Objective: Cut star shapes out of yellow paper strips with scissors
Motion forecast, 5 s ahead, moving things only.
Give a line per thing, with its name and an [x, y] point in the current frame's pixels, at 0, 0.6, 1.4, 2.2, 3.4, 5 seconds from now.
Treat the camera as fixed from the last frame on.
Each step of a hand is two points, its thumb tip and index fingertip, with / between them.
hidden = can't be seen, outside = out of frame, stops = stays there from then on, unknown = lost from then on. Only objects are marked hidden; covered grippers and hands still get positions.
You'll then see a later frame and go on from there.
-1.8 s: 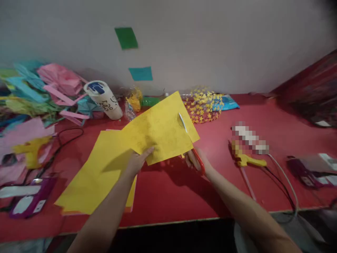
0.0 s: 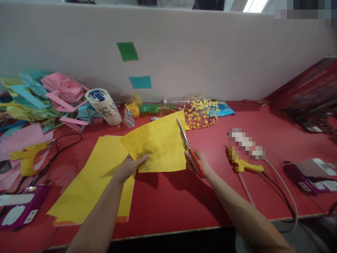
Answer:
red-handled scissors: [190, 150] [191, 150] [187, 152] [184, 156] stops
yellow paper sheet with drawn outlines: [158, 145] [159, 148] hidden [127, 127] [132, 130] hidden
right hand: [181, 150]/[189, 158] [182, 149]/[189, 158] [179, 160]/[191, 160] [175, 163]/[189, 166] [176, 159]/[186, 165] [176, 158]/[185, 165]

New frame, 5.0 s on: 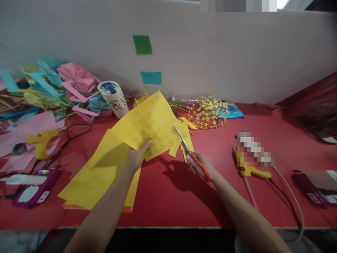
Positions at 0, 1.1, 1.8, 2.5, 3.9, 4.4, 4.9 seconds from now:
yellow paper sheet with drawn outlines: hidden [152, 129] [155, 132] [158, 134] [162, 136] [163, 138] [165, 140]

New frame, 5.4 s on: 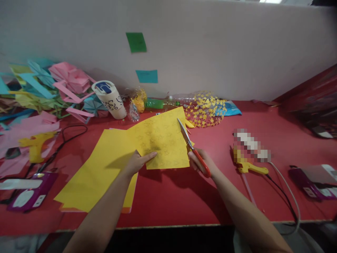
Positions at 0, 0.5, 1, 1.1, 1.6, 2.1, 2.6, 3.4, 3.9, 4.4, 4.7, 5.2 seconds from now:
red-handled scissors: [192, 148] [194, 147] [193, 147] [193, 147] [193, 146] [190, 146] [205, 139] [196, 144] [190, 153] stops
yellow paper sheet with drawn outlines: [162, 140] [162, 143] [165, 145] [167, 145] [167, 147] [163, 143] [172, 152] [150, 128] [141, 123] [147, 127] [147, 128] [150, 129]
left hand: [158, 152]/[157, 148] [157, 154]/[156, 147] [159, 156]/[158, 148] [161, 156]/[160, 149] [162, 157]/[160, 150] [160, 153]/[158, 147] [154, 154]/[160, 151] [147, 140]/[143, 133] [141, 136]/[134, 132] [145, 139]/[136, 130] [145, 140]/[137, 129] [146, 140]/[139, 131]
right hand: [185, 152]/[190, 159] [187, 152]/[193, 159] [185, 151]/[192, 160] [185, 150]/[192, 160] [185, 150]/[192, 160] [180, 151]/[189, 158] [191, 145]/[197, 149] [187, 151]/[192, 153] [182, 160]/[193, 162] [181, 158]/[192, 161] stops

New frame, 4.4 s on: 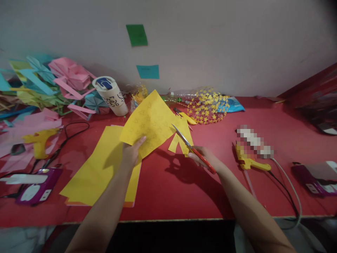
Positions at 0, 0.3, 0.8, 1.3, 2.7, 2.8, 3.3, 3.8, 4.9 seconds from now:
yellow paper sheet with drawn outlines: [148, 124] [148, 124] [152, 126] hidden [158, 132] [158, 132] [162, 135] [163, 135] [164, 139]

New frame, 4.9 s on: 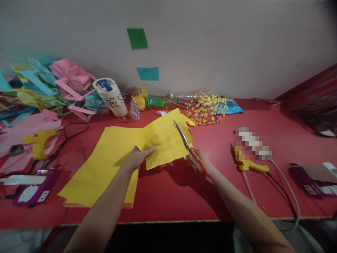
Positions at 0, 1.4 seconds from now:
left hand: [157, 146]/[154, 138] [159, 150]/[157, 146]

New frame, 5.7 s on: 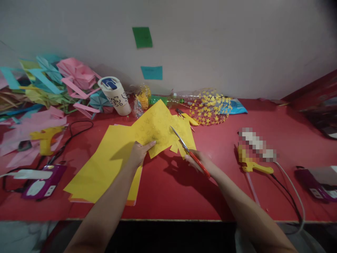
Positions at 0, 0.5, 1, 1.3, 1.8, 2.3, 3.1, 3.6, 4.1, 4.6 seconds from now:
red-handled scissors: [189, 151] [189, 151] [189, 151] [188, 151] [188, 151] [188, 150] [187, 151] [187, 148] [187, 147] [191, 143]
yellow paper sheet with drawn outlines: hidden hidden hidden [161, 134] [162, 136] [165, 137] [168, 139] [169, 141] stops
right hand: [180, 157]/[190, 161] [181, 156]/[192, 161] [181, 154]/[190, 161] [181, 156]/[191, 161] [181, 155]/[191, 161] [181, 154]/[189, 161] [179, 155]/[187, 161] [178, 151]/[184, 158] [179, 151]/[186, 158] [184, 144]/[188, 154]

